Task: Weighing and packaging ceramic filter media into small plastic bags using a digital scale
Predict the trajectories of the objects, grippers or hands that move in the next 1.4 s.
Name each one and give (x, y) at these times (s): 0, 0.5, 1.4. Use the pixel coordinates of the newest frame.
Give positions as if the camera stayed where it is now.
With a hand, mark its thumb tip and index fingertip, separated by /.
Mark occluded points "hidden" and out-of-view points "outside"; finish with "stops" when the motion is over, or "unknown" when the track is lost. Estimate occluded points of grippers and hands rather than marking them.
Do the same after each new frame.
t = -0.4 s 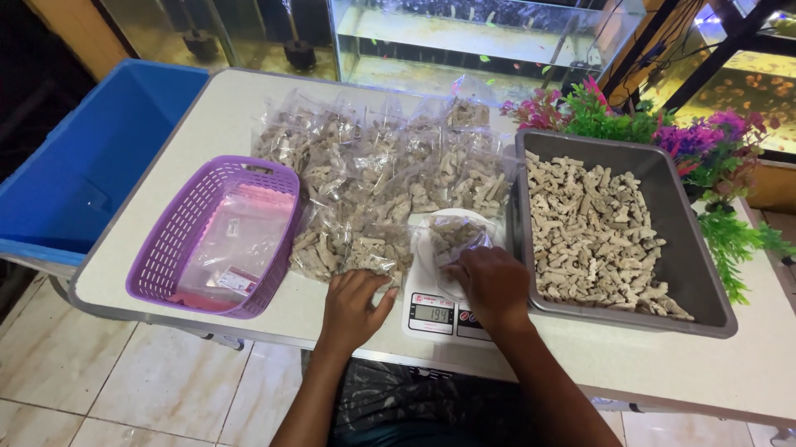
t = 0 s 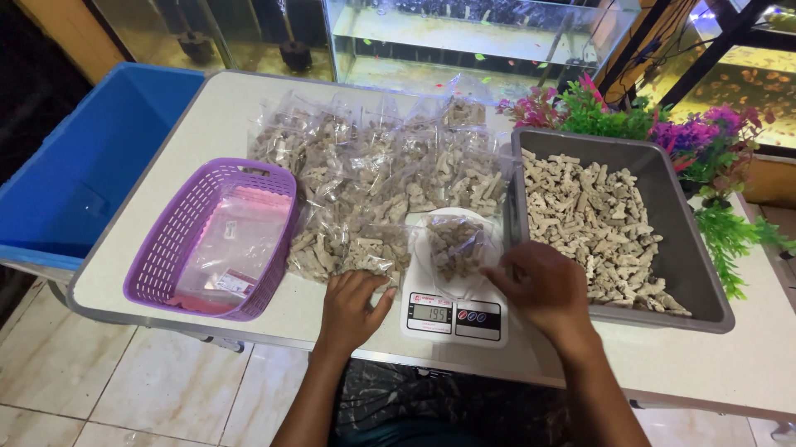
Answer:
left hand: (393, 291)/(388, 283) (412, 290)/(407, 273) (450, 264)/(432, 210)
right hand: (483, 268)/(508, 270) (482, 291)/(474, 287) (473, 238)/(498, 188)

